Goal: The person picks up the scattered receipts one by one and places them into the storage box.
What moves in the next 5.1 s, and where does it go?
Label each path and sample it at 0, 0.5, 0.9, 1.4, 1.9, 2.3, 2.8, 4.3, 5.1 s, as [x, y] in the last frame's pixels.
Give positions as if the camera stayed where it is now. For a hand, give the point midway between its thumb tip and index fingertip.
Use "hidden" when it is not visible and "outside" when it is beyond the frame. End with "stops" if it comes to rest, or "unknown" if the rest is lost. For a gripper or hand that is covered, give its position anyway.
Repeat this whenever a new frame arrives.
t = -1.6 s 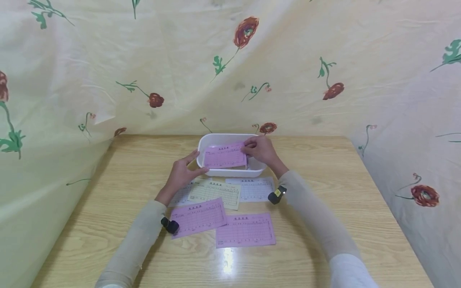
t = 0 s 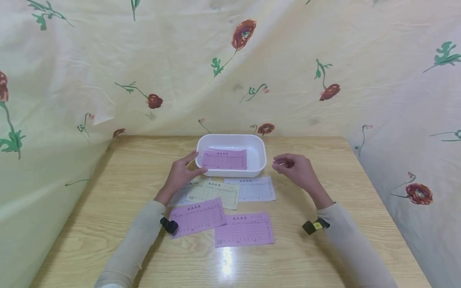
white receipt: [251, 190] [251, 190] [251, 190] [251, 190] [249, 191] [250, 191] [254, 189] [268, 187] [260, 167]
right hand: [281, 163] [280, 175] [278, 177] [277, 178] [274, 181] [274, 183] [279, 181] [296, 180] [290, 160]

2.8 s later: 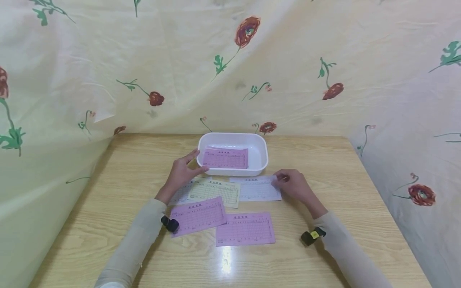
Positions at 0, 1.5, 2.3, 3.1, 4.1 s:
white receipt: [256, 189] [270, 187] [261, 167] [249, 153] [230, 151]
right hand: [281, 181] [298, 180] [292, 159] [279, 145] [257, 142]

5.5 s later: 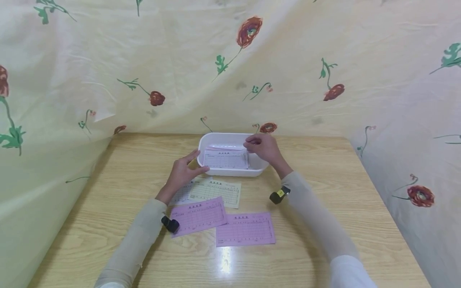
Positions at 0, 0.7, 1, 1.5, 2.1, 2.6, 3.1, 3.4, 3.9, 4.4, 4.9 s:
right hand: [252, 144] [264, 163] [270, 178] [277, 198] [278, 212] [276, 215] [274, 218] [276, 219] [274, 218] [274, 218] [278, 216]

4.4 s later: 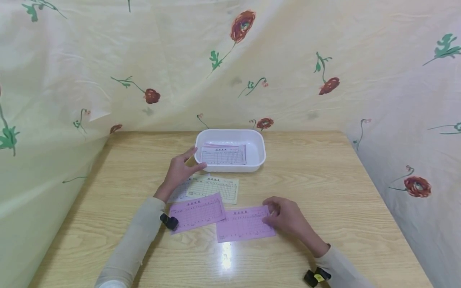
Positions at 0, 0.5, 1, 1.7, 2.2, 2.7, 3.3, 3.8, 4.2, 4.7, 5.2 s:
pink receipt: [246, 224] [248, 220] [255, 215] [257, 198] [254, 179] [249, 162] [243, 149] [233, 146] [226, 148] [224, 152] [224, 155]
right hand: [272, 213] [275, 211] [283, 206] [285, 191] [284, 174] [279, 157] [271, 143] [260, 140] [252, 142] [249, 145] [249, 141]

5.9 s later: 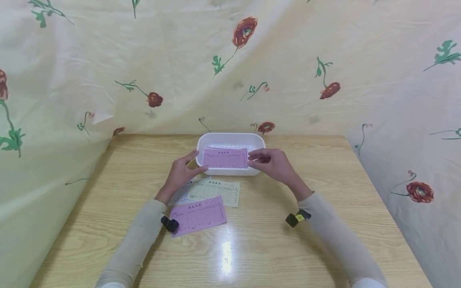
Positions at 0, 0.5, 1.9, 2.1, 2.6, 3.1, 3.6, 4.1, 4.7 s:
yellow receipt: [214, 192] [214, 192] [214, 192] [213, 191] [214, 191] [218, 188] [226, 187] [232, 183] [234, 167]
right hand: [256, 161] [252, 178] [244, 186] [243, 186] [243, 186] [246, 182] [255, 181] [263, 175] [266, 159]

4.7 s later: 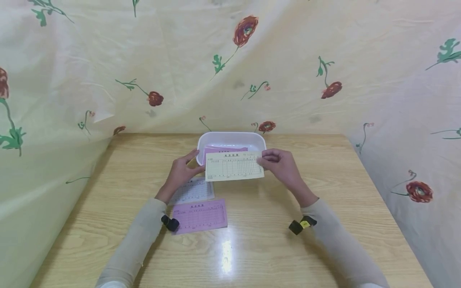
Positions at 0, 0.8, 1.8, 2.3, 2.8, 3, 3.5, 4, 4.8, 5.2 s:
yellow receipt: [235, 166] [233, 147] [227, 150] [224, 156] stops
right hand: [266, 159] [264, 140] [253, 143] [250, 144] [252, 145] [251, 151] [244, 172] [235, 192] [230, 201] [229, 202]

